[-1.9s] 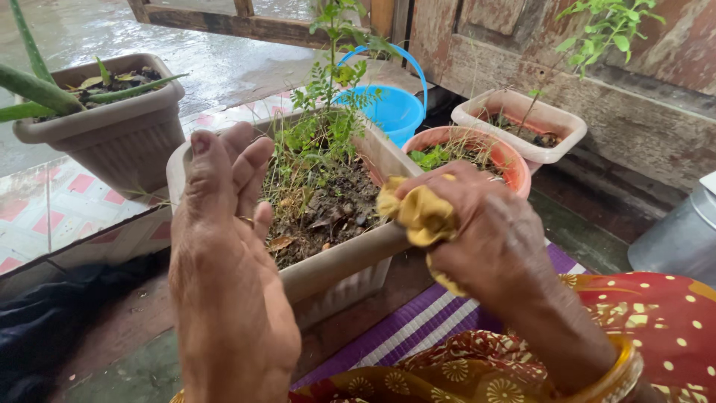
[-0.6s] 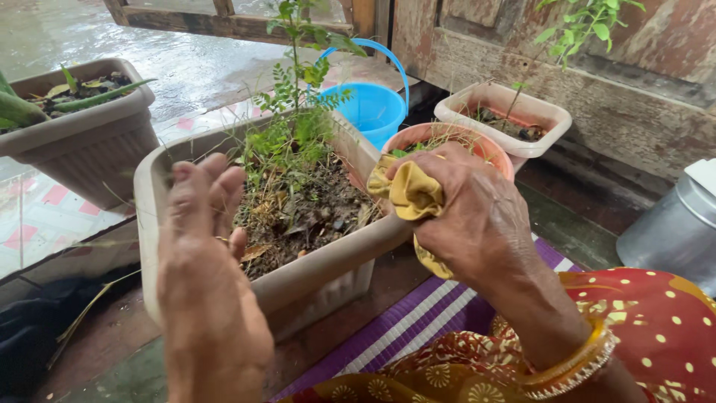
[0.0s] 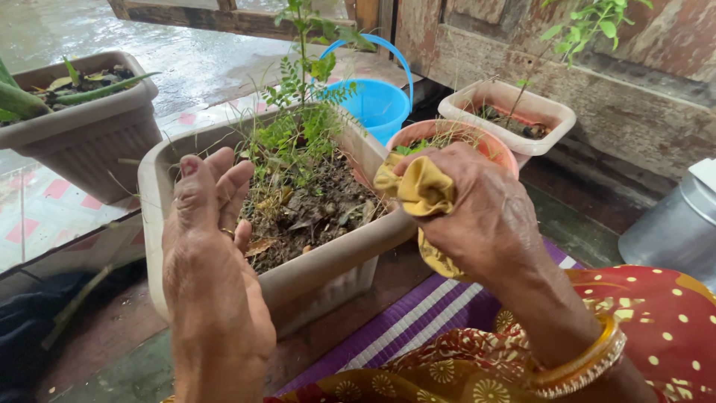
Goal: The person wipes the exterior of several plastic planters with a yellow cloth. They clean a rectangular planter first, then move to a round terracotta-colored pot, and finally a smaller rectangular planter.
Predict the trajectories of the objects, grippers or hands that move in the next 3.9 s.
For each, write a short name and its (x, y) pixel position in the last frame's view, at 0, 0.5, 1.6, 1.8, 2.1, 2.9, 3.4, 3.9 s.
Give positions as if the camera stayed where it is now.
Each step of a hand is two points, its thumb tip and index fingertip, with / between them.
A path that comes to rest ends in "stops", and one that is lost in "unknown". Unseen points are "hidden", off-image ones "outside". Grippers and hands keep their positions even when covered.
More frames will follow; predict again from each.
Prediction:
yellow cloth: (421, 193) (380, 208) (368, 135) (361, 133) (401, 153) (398, 186) (419, 197) (371, 228)
left hand: (183, 167)/(217, 150) (176, 179)/(214, 163) (185, 172)/(231, 159) (194, 175)/(236, 161) (206, 173)/(247, 159) (225, 181)/(256, 170) (223, 180)/(252, 166) (212, 192)/(238, 177)
right hand: (405, 222)/(391, 185) (388, 238)/(364, 196) (363, 136)/(380, 120) (358, 141)/(369, 128) (391, 166)/(392, 143) (395, 194)/(385, 169) (409, 227)/(385, 181) (376, 259)/(359, 204)

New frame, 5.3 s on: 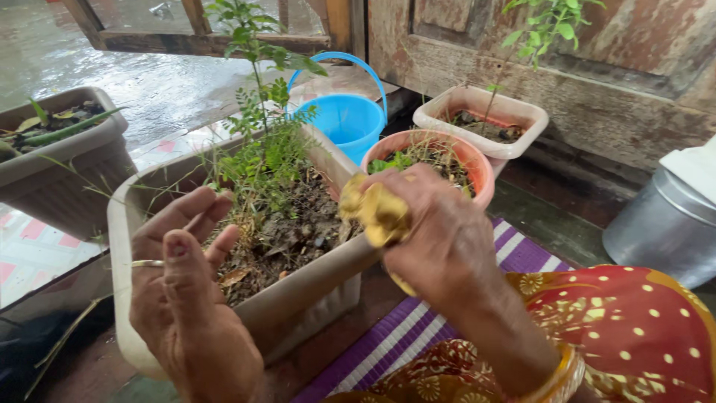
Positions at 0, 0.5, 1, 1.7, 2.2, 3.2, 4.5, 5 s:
yellow cloth: (378, 213) (359, 217) (317, 245) (360, 218) (283, 272) (279, 273) (251, 302) (323, 251)
left hand: (169, 233)/(184, 202) (168, 234)/(184, 204) (160, 234)/(192, 202) (166, 245)/(185, 206) (164, 252)/(194, 212) (157, 254)/(189, 202) (143, 246)/(200, 200) (161, 245)/(203, 199)
right hand: (366, 239)/(355, 194) (357, 249)/(340, 205) (327, 282)/(305, 227) (362, 252)/(346, 205) (294, 302)/(273, 240) (299, 289)/(275, 229) (273, 315)/(247, 251) (319, 276)/(308, 221)

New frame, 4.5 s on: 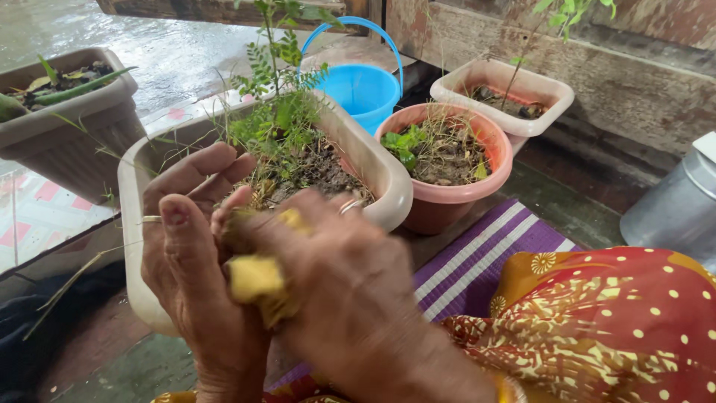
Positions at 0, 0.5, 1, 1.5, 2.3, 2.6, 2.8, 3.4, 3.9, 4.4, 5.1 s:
yellow cloth: (260, 272) (333, 224) (368, 245) (396, 231) (350, 257) (341, 266) (390, 235) (411, 226) (332, 265) (299, 280) (288, 262)
left hand: (157, 203)/(212, 165) (174, 203)/(215, 165) (164, 195)/(196, 156) (194, 190)/(236, 162) (202, 189)/(243, 166) (201, 191)/(244, 167) (203, 189)/(246, 168) (205, 193)/(246, 170) (206, 192)/(247, 169) (238, 188)/(242, 168) (203, 208)/(224, 165)
right hand: (281, 286)/(258, 221) (328, 250)/(319, 193) (350, 268)/(346, 208) (376, 246)/(374, 197) (339, 277)/(334, 226) (328, 279)/(320, 233) (372, 247)/(368, 198) (393, 249)/(397, 193) (319, 278)/(314, 233) (288, 299)/(287, 250) (295, 285)/(278, 231)

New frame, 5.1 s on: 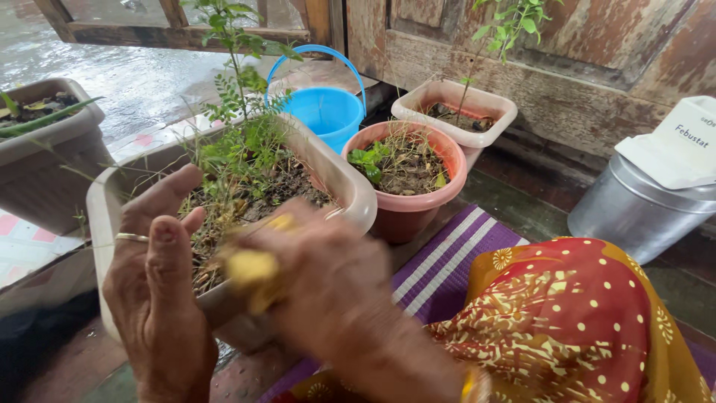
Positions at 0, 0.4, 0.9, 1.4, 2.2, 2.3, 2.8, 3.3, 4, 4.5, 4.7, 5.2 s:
yellow cloth: (253, 266) (294, 235) (363, 194) (298, 236) (364, 202) (326, 225) (351, 211) (320, 227) (324, 224) (246, 293) (328, 222) (251, 282)
left hand: (157, 218)/(181, 176) (154, 224)/(180, 181) (153, 215)/(195, 185) (152, 220)/(189, 188) (145, 216)/(193, 189) (142, 216)/(193, 188) (145, 215)/(194, 189) (155, 218)/(202, 196) (149, 216)/(201, 194) (145, 212)/(198, 190) (142, 215)/(200, 191) (145, 207)/(201, 188)
right hand: (261, 288)/(241, 237) (301, 264)/(278, 216) (354, 221)/(342, 170) (290, 260)/(281, 205) (349, 227)/(340, 177) (321, 249)/(312, 195) (339, 234)/(328, 178) (317, 251)/(306, 198) (315, 239)/(308, 193) (255, 320)/(235, 248) (330, 251)/(314, 190) (253, 306)/(234, 246)

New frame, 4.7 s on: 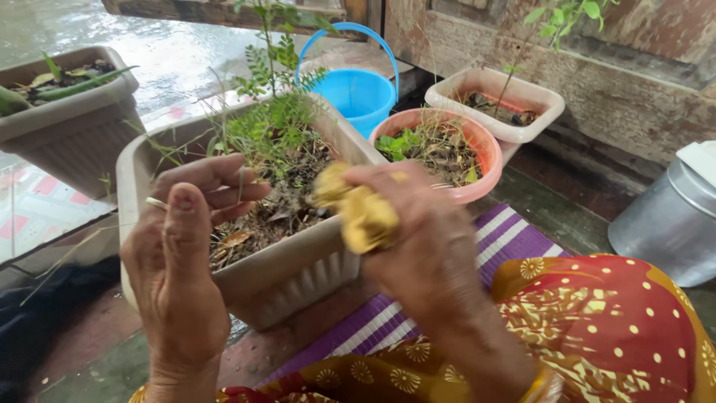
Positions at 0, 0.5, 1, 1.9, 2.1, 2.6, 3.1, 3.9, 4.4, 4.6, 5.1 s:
yellow cloth: (358, 210) (276, 264) (266, 271) (313, 231) (310, 232) (260, 266) (148, 318) (189, 312) (160, 330) (199, 306) (201, 320)
left hand: (175, 187)/(232, 167) (179, 179)/(233, 164) (170, 182)/(229, 161) (16, 178)/(140, 152) outside/(93, 126) outside/(65, 105) outside/(68, 105) outside/(94, 111) outside/(110, 116) outside/(107, 118) outside/(152, 122)
right hand: (357, 240)/(346, 176) (276, 289)/(262, 226) (266, 291)/(254, 225) (317, 271)/(293, 201) (308, 271)/(285, 204) (266, 298)/(244, 231) (166, 351)/(127, 287) (198, 347)/(163, 285) (171, 350)/(146, 296) (221, 338)/(179, 283) (219, 345)/(185, 286)

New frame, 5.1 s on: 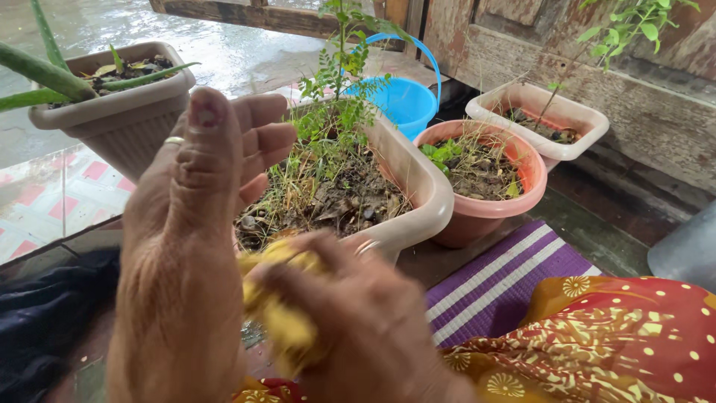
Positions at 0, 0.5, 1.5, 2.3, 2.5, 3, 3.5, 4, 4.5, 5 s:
yellow cloth: (282, 302) (394, 229) (331, 265) (417, 215) (404, 218) (402, 219) (332, 260) (291, 287) (381, 234) (418, 218)
left hand: (189, 115)/(270, 116) (181, 112)/(219, 109) (221, 115)/(245, 131) (245, 125)/(266, 136) (257, 130)/(272, 143) (250, 129)/(270, 144) (248, 138)/(266, 144) (216, 112)/(211, 116) (242, 111)/(235, 93) (203, 75)/(227, 81)
right hand: (292, 328)/(274, 269) (380, 266)/(367, 212) (330, 296)/(321, 231) (402, 247)/(392, 205) (392, 255)/(380, 205) (391, 244)/(384, 203) (340, 284)/(334, 239) (298, 326)/(290, 252) (370, 263)/(370, 204) (395, 243)/(390, 204)

